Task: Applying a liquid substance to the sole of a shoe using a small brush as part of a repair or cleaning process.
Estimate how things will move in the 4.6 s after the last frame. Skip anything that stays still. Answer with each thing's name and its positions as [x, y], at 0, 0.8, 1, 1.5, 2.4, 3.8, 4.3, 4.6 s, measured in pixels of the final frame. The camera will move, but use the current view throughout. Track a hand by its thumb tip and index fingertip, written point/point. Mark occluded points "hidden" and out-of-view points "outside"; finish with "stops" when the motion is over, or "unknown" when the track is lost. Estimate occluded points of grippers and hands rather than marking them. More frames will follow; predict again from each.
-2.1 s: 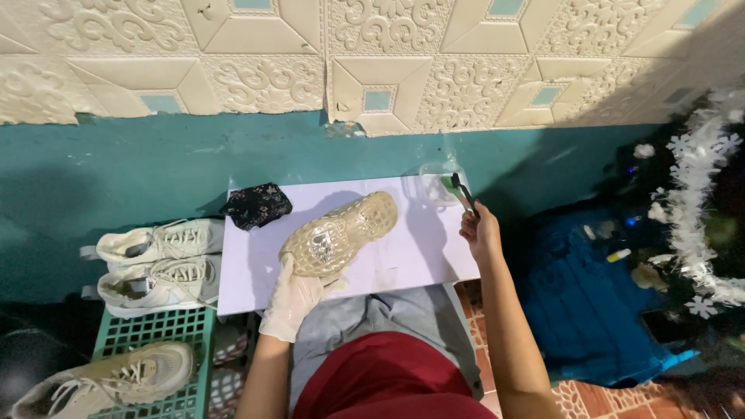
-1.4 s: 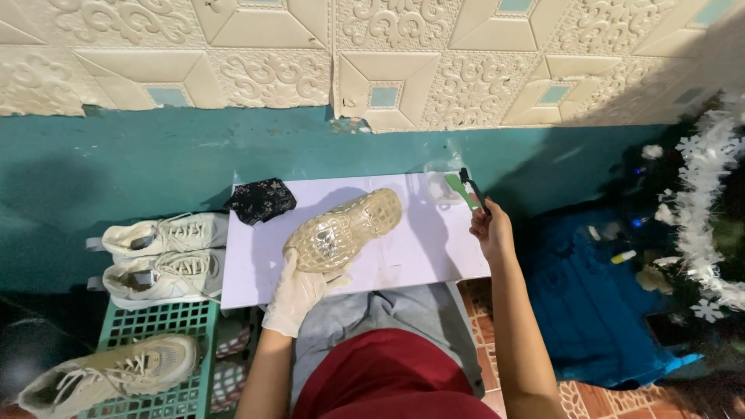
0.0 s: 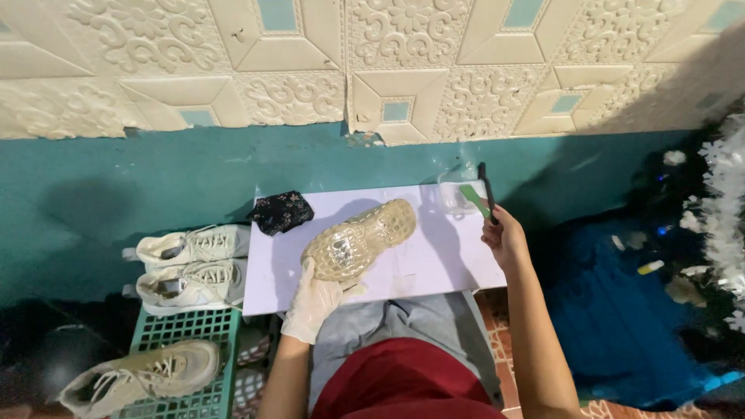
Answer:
black toothbrush: [488, 193] [472, 207] [473, 212] [467, 213] [398, 244] [362, 283] [366, 265] [374, 258]
right hand: [492, 212]/[484, 212] [473, 233]/[464, 227] [474, 235]/[463, 229] [465, 242]/[456, 238] [412, 278]/[407, 283] [400, 288]/[395, 298] [400, 283]/[392, 293] [401, 284]/[392, 293]

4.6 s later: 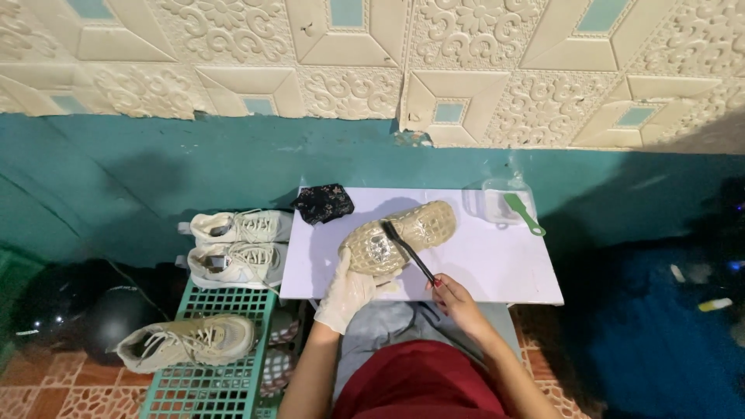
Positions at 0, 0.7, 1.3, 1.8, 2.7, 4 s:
black toothbrush: [411, 253] [394, 251] [406, 263] [454, 251] [440, 260] [467, 230]
right hand: [436, 282]/[426, 290] [416, 278]/[411, 291] [441, 281]/[437, 293] [468, 279]/[462, 290] [460, 290]/[454, 302] [483, 261]/[472, 267]

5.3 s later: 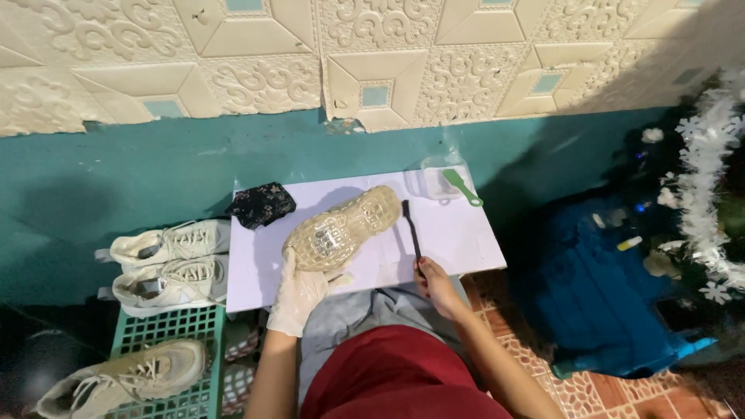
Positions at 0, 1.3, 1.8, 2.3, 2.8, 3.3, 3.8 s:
black toothbrush: [413, 234] [415, 239] [391, 246] [380, 247] [368, 243] [358, 255] [359, 257]
right hand: [420, 262]/[412, 271] [414, 273]/[407, 281] [403, 279]/[397, 289] [404, 273]/[395, 283] [396, 264]/[382, 273] [391, 269]/[383, 281] [393, 274]/[388, 287]

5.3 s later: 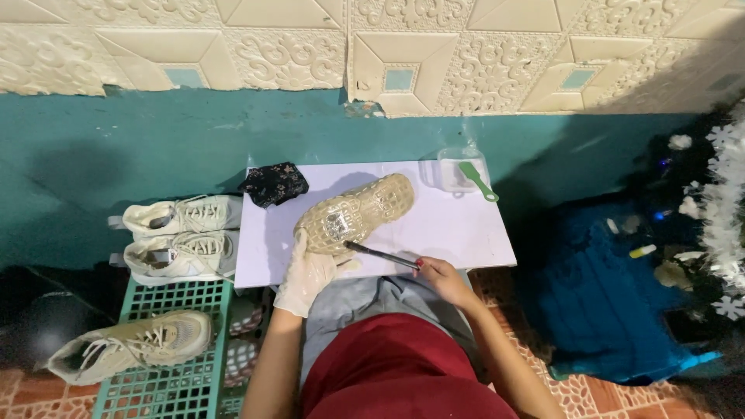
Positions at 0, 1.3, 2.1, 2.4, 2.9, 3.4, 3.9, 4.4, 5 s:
black toothbrush: [384, 256] [399, 243] [390, 232] [391, 210] [403, 219] [410, 218] [408, 211] [426, 191] [391, 213]
right hand: [418, 259]/[418, 275] [431, 253]/[428, 270] [423, 244]/[419, 263] [418, 235]/[410, 250] [422, 244]/[416, 251] [431, 242]/[421, 244] [431, 236]/[423, 221] [444, 220]/[432, 204] [421, 234]/[408, 217]

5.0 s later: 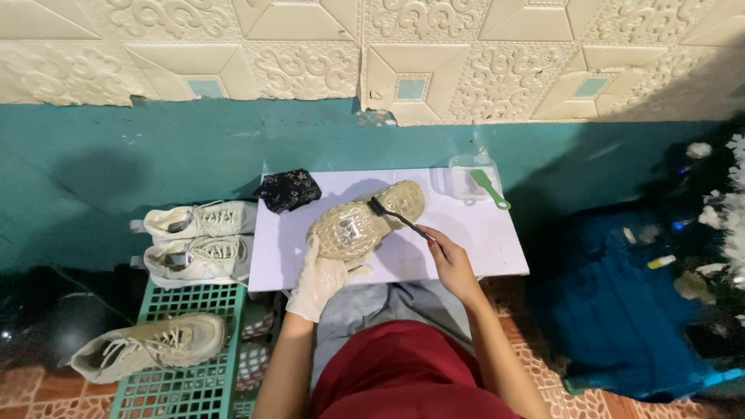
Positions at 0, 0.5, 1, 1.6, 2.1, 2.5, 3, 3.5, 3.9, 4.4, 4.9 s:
black toothbrush: [403, 219] [390, 225] [379, 232] [380, 248] [389, 242] [382, 255] [386, 244] [387, 242] [388, 245] [462, 193] [476, 189]
right hand: [432, 240]/[419, 223] [420, 245]/[406, 229] [407, 252]/[394, 237] [414, 255]/[405, 254] [417, 250]/[411, 254] [414, 254]/[408, 258] [416, 250]/[410, 253] [416, 250]/[410, 254] [416, 250]/[411, 255] [479, 226]/[473, 208] [496, 205]/[486, 192]

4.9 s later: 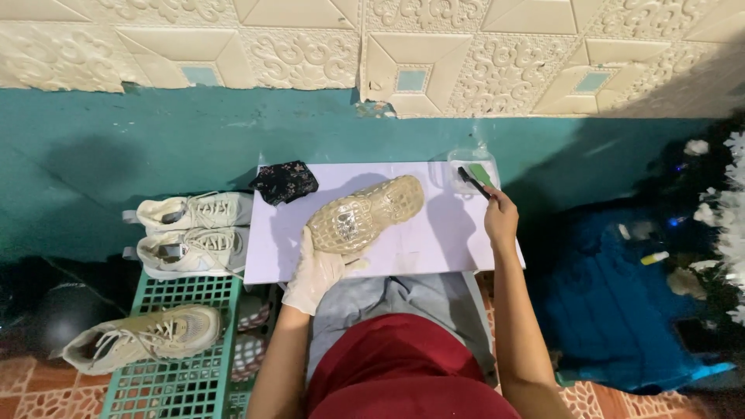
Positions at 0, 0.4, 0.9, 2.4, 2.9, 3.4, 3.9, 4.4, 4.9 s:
black toothbrush: [476, 184] [452, 188] [383, 233] [389, 236] [391, 233] [386, 244] [395, 222] [394, 231] [389, 236]
right hand: [495, 201]/[486, 187] [481, 216]/[470, 197] [417, 239]/[405, 231] [425, 243]/[416, 238] [425, 242]/[417, 235] [420, 244]/[410, 238] [423, 237]/[415, 228] [423, 245]/[412, 241] [419, 246]/[412, 249]

